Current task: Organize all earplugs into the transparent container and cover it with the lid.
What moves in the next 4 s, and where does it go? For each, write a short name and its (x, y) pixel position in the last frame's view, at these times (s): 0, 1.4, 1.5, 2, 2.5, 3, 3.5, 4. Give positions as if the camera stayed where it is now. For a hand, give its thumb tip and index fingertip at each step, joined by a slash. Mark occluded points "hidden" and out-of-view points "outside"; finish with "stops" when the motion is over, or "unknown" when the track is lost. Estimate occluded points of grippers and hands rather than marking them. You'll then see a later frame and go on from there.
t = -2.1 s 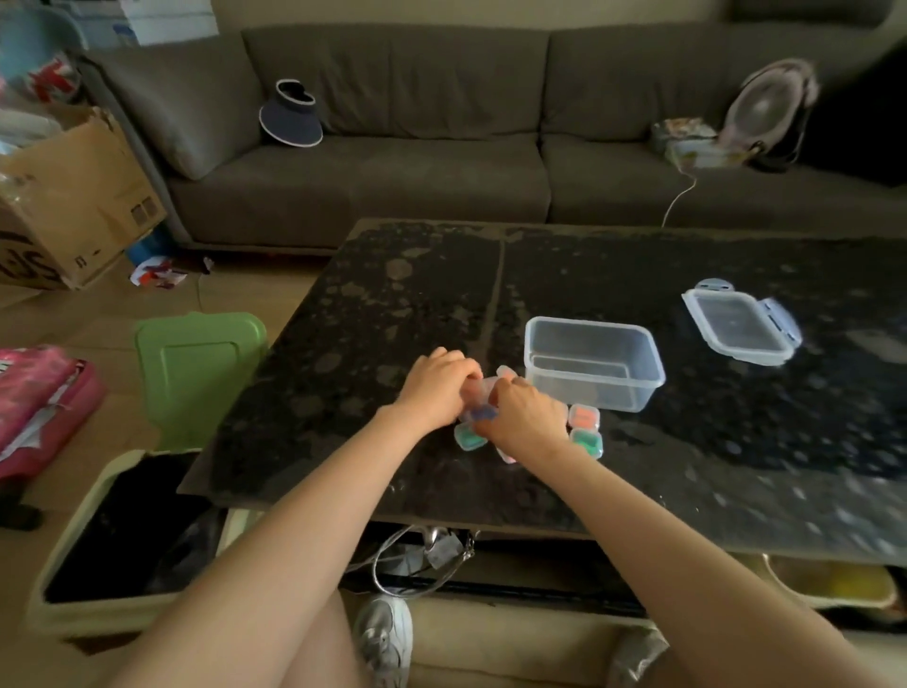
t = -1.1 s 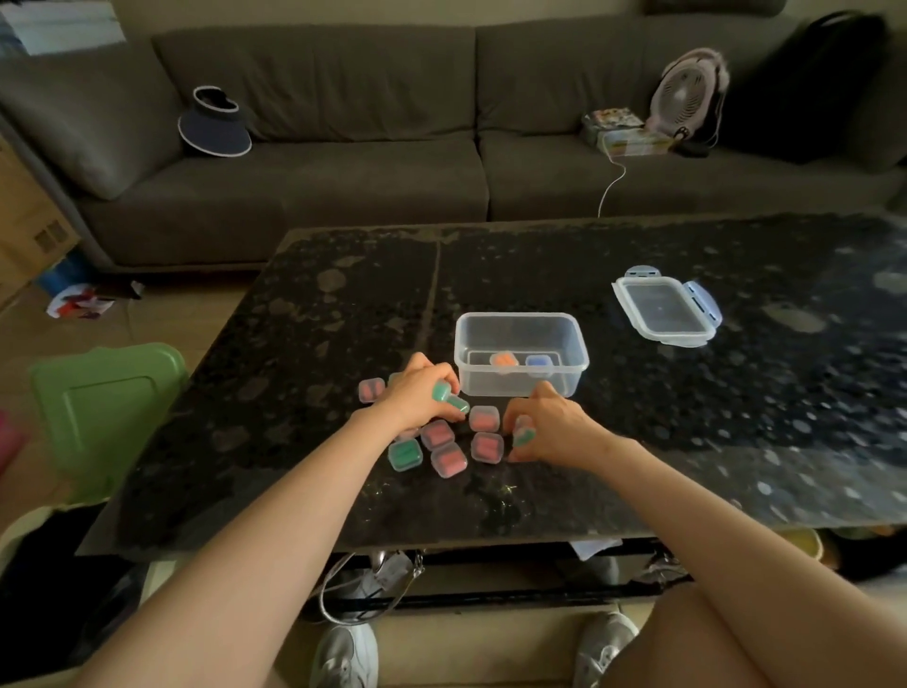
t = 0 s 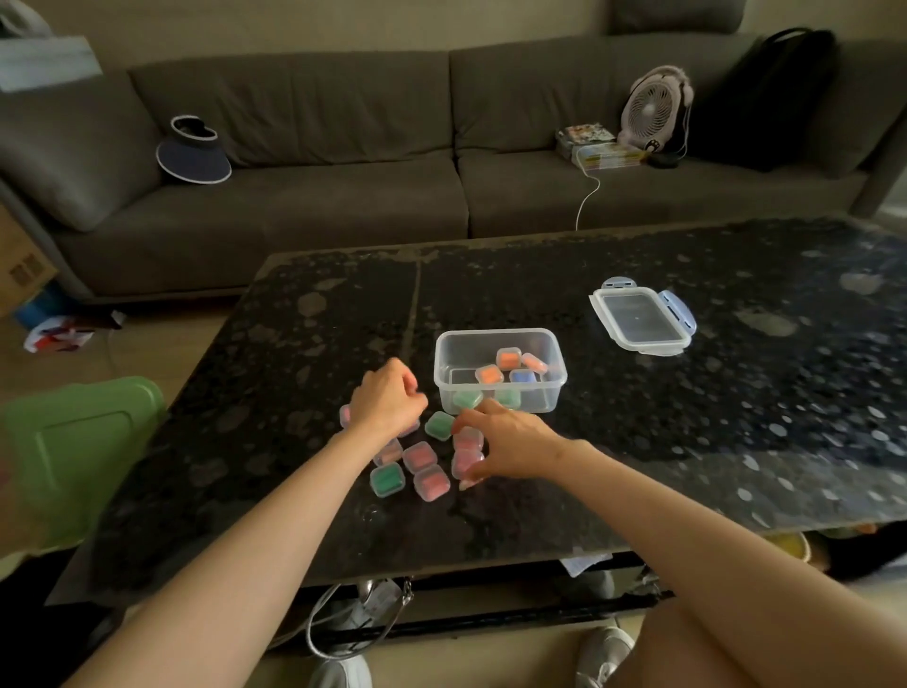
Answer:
pink earplug case: (469, 438) (510, 367) (510, 367) (510, 367) (510, 367) hidden hidden hidden
pink earplug case: (466, 464) (489, 383) (489, 383) (489, 383) hidden hidden hidden hidden
pink earplug case: (419, 457) (419, 457) (423, 458) (434, 460) (453, 423) hidden hidden hidden
pink earplug case: (432, 484) (432, 484) (430, 482) (435, 478) (455, 438) (512, 372) hidden hidden
green earplug case: hidden (382, 409) (382, 409) (361, 406) (354, 387) (485, 365) (492, 376) (492, 376)
pink earplug case: (347, 416) hidden hidden (355, 420) (348, 413) (471, 387) stops
purple earplug case: hidden (372, 430) (380, 432) (380, 432) (380, 432) (380, 432) (380, 432) (413, 436)
peach earplug case: (388, 451) (388, 451) (388, 451) (388, 451) (388, 451) (388, 451) (388, 451) (406, 456)
left hand: (417, 390)/(414, 382) (350, 435)/(400, 406) (352, 426)/(394, 402) (360, 417)/(378, 398) (360, 414)/(370, 392) (468, 369)/(480, 360) (378, 499)/(370, 433) (406, 500)/(393, 439)
right hand: (460, 475)/(454, 428) (435, 499)/(401, 443) (432, 500)/(402, 451) (433, 496)/(415, 462) (452, 456)/(441, 421) (504, 352)/(508, 323) (434, 447)/(382, 418) (413, 457)/(397, 429)

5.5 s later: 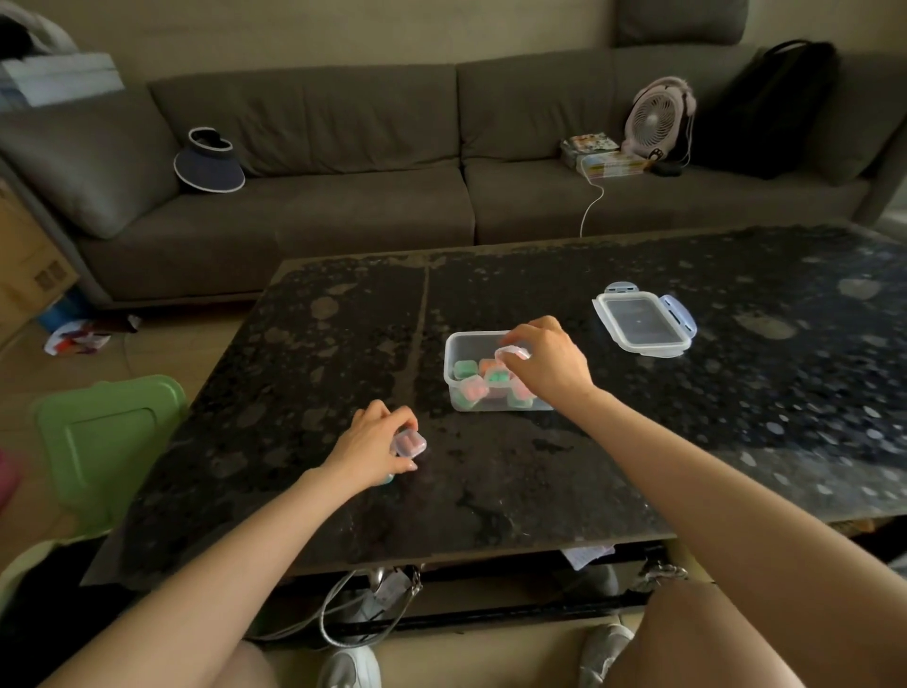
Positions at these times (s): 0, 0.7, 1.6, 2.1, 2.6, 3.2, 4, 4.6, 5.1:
clear lid with blue clips: (643, 319) (643, 319) (643, 319) (644, 322) (533, 288) (503, 356) stops
green earplug case: (385, 477) (471, 364) (471, 360) (471, 360) (471, 360) hidden hidden hidden hidden
left hand: (418, 458)/(416, 426) (487, 347)/(481, 318) (462, 345)/(465, 333) (485, 340)/(494, 337) (461, 289)/(448, 292) (452, 348)/(437, 361) (450, 349)/(447, 361) (513, 402)/(463, 332) (509, 392)/(462, 333)
right hand: (503, 350)/(505, 339) (410, 480)/(384, 436) (566, 326)/(561, 305) (649, 361)/(641, 344) (591, 267)/(599, 273) (549, 332)/(566, 333) (555, 348)/(562, 352) (502, 344)/(504, 320) (500, 344)/(507, 324)

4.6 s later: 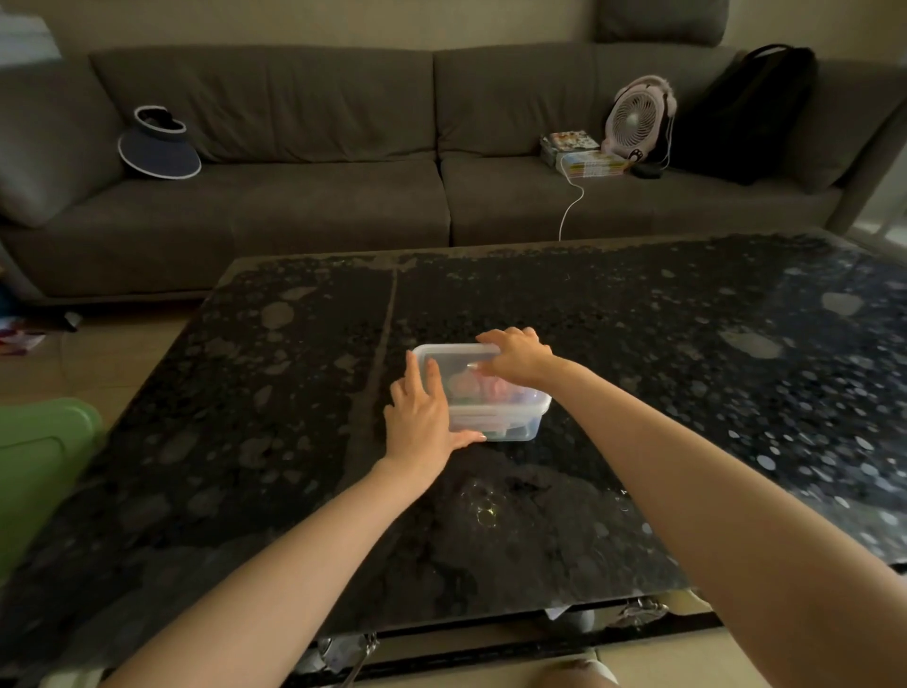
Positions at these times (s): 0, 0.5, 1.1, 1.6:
transparent plastic container: (480, 401) (480, 401) (461, 351) (441, 301)
clear lid with blue clips: (479, 379) (479, 378) (461, 329) (440, 280)
left hand: (485, 433)/(430, 353) (481, 422)/(428, 353) (429, 368)/(405, 323) (427, 316)/(394, 281)
right hand: (474, 365)/(477, 337) (471, 365)/(480, 341) (495, 362)/(510, 315) (471, 316)/(485, 278)

